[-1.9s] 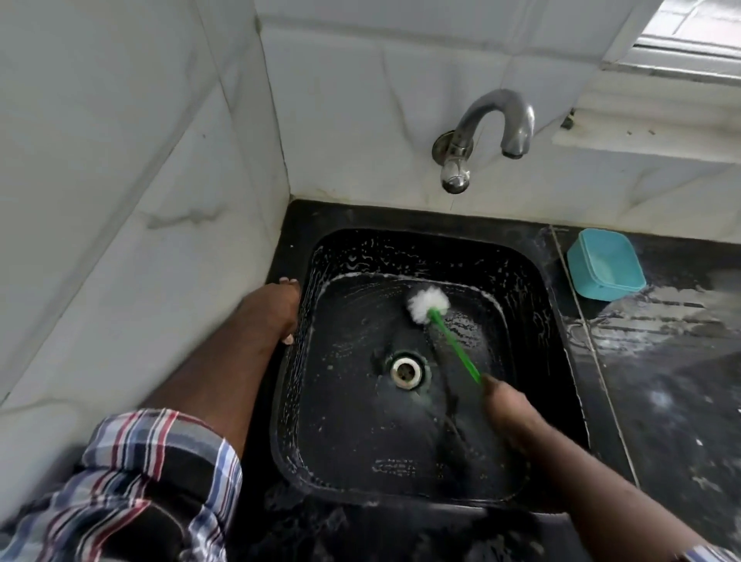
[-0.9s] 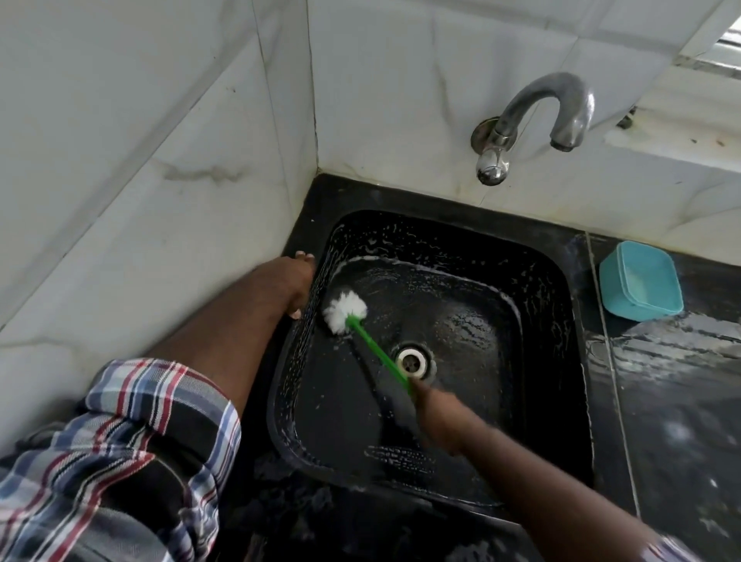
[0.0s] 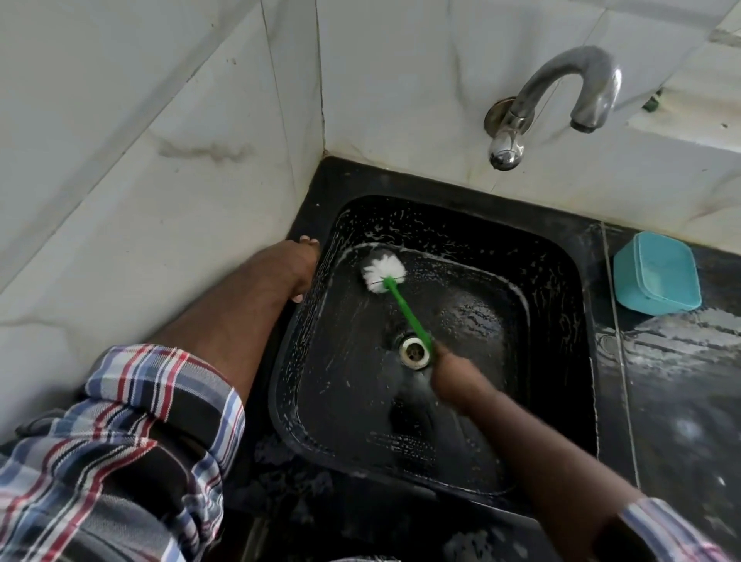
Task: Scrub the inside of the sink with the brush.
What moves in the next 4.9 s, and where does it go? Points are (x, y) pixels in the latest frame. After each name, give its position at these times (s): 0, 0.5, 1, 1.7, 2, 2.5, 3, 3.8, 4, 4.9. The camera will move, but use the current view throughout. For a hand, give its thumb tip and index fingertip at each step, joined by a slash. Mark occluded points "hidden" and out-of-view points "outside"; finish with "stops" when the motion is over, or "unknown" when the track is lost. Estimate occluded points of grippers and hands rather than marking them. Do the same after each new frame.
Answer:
green brush with white bristles: (412, 320) (390, 349) (438, 350) (464, 340) (472, 350) (509, 375) (507, 370) (452, 373) (440, 343) (411, 333)
left hand: (290, 300)/(311, 235) (291, 298)/(310, 235) (291, 299)/(308, 238) (406, 314)/(390, 297) (481, 384)/(486, 393) (484, 407)/(478, 374) (476, 404)/(478, 371) (420, 390)/(428, 373) (417, 366)/(418, 348) (391, 355)/(392, 337)
right hand: (441, 376)/(433, 343) (437, 405)/(424, 371) (473, 406)/(465, 382) (465, 372)/(456, 369) (482, 397)/(476, 407) (533, 415)/(535, 395) (527, 407)/(527, 389) (535, 398)/(529, 380) (534, 404)/(528, 387) (519, 405)/(515, 390)

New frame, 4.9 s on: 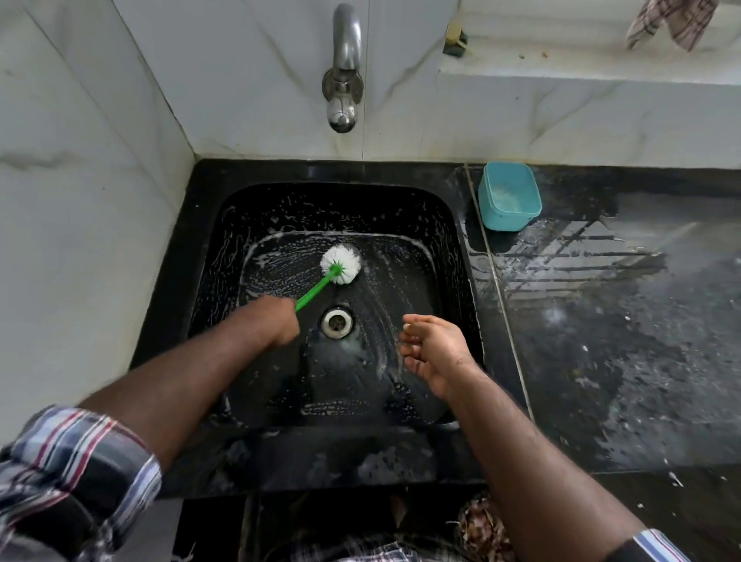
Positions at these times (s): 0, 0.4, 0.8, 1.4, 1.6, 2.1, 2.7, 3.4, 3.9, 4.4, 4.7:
green brush with white bristles: (306, 299) (366, 320) (372, 380) (383, 364) (405, 297) (414, 326) (408, 323) (359, 378) (440, 353) (368, 401) (420, 396)
left hand: (287, 322)/(292, 308) (348, 341)/(348, 333) (355, 389)/(358, 393) (372, 378)/(382, 372) (401, 310)/(398, 323) (410, 337)/(413, 346) (407, 340)/(411, 346) (361, 379)/(369, 384) (325, 340)/(324, 328) (186, 328)/(180, 283) (187, 322)/(178, 280)
right hand: (406, 332)/(402, 321) (414, 337)/(411, 325) (414, 337)/(408, 325) (424, 337)/(417, 324) (434, 343)/(428, 331) (437, 335)/(431, 323) (440, 333)/(436, 319) (399, 335)/(401, 348) (450, 355)/(440, 345) (357, 403)/(355, 392) (422, 400)/(426, 395)

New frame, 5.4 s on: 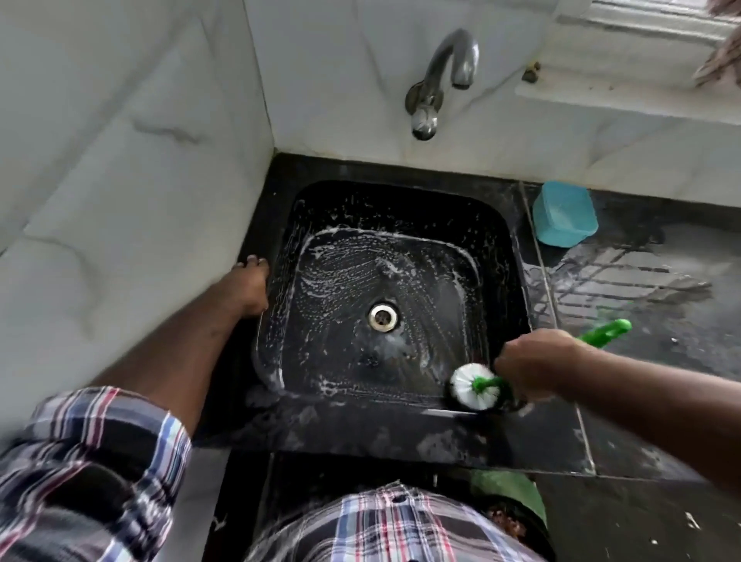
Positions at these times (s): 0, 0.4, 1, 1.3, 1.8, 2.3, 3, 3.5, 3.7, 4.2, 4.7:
green brush with white bristles: (523, 369) (385, 355) (368, 325) (404, 356) (414, 338) (399, 331) (364, 362) (420, 365) (460, 331) (487, 385) (414, 387)
right hand: (518, 374)/(515, 376) (397, 359)/(383, 356) (390, 337)/(363, 325) (426, 359)/(390, 351) (445, 346)/(414, 332) (420, 344)/(393, 327) (386, 368)/(356, 360) (445, 369)/(412, 359) (476, 343)/(459, 331) (498, 387)/(470, 387) (433, 389)/(408, 390)

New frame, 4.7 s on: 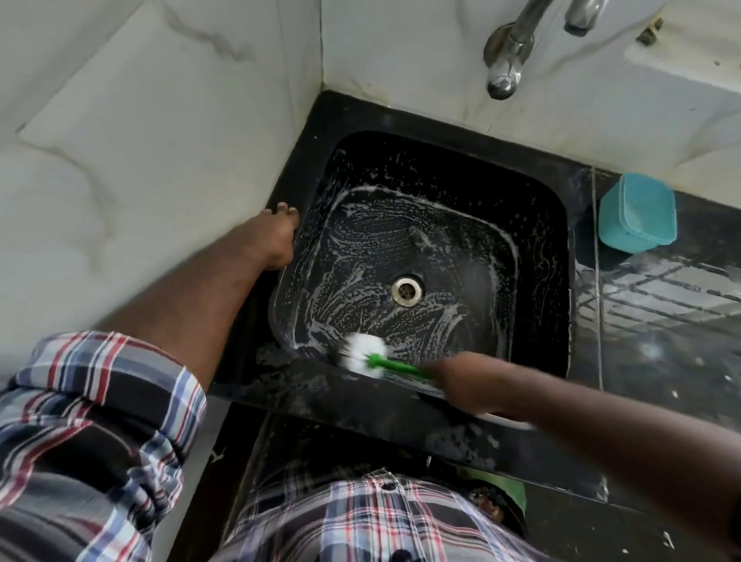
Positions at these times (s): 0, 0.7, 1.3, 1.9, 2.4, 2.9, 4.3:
green brush with white bristles: (431, 374) (420, 346) (472, 288) (469, 316) (465, 315) (451, 305) (455, 351)
right hand: (452, 382)/(423, 375) (433, 350)/(411, 343) (485, 302)/(470, 291) (482, 326)/(470, 321) (489, 338)/(470, 312) (476, 338)/(450, 313) (478, 370)/(462, 362)

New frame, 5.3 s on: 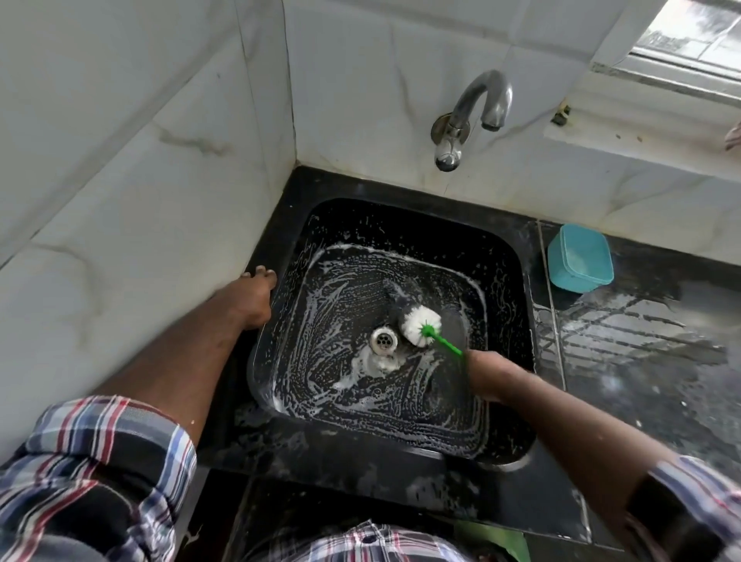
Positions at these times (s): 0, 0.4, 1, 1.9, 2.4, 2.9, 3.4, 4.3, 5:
green brush with white bristles: (463, 355) (451, 352) (444, 370) (460, 347) (418, 369) (437, 371) (447, 349) (435, 348) (446, 387)
right hand: (471, 369)/(469, 368) (463, 358)/(449, 350) (459, 379)/(440, 374) (473, 357)/(453, 345) (435, 384)/(419, 372) (454, 374)/(430, 366) (460, 362)/(432, 339) (453, 362)/(430, 341) (454, 396)/(421, 369)

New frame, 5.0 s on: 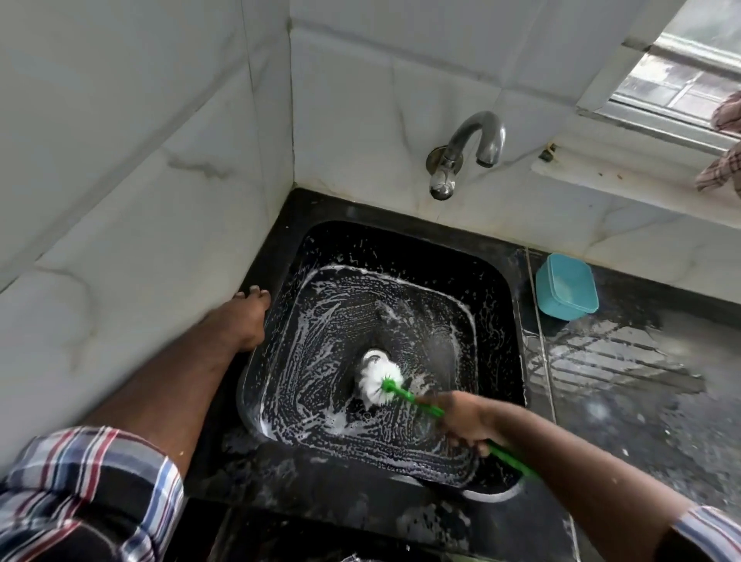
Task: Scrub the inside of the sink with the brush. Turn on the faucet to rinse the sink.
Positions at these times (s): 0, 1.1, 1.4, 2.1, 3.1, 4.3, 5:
green brush with white bristles: (438, 413) (442, 389) (434, 409) (439, 405) (384, 347) (389, 323) (389, 336)
left hand: (250, 323)/(265, 286) (249, 325)/(264, 285) (247, 326)/(264, 285) (249, 327)/(265, 286) (396, 346)/(402, 367) (390, 349)/(401, 362) (381, 353)/(397, 363)
right hand: (446, 423)/(413, 393) (446, 394)/(440, 397) (447, 417)/(441, 423) (449, 416)/(444, 413) (396, 334)/(387, 343) (443, 189)/(441, 188) (437, 217)/(422, 226)

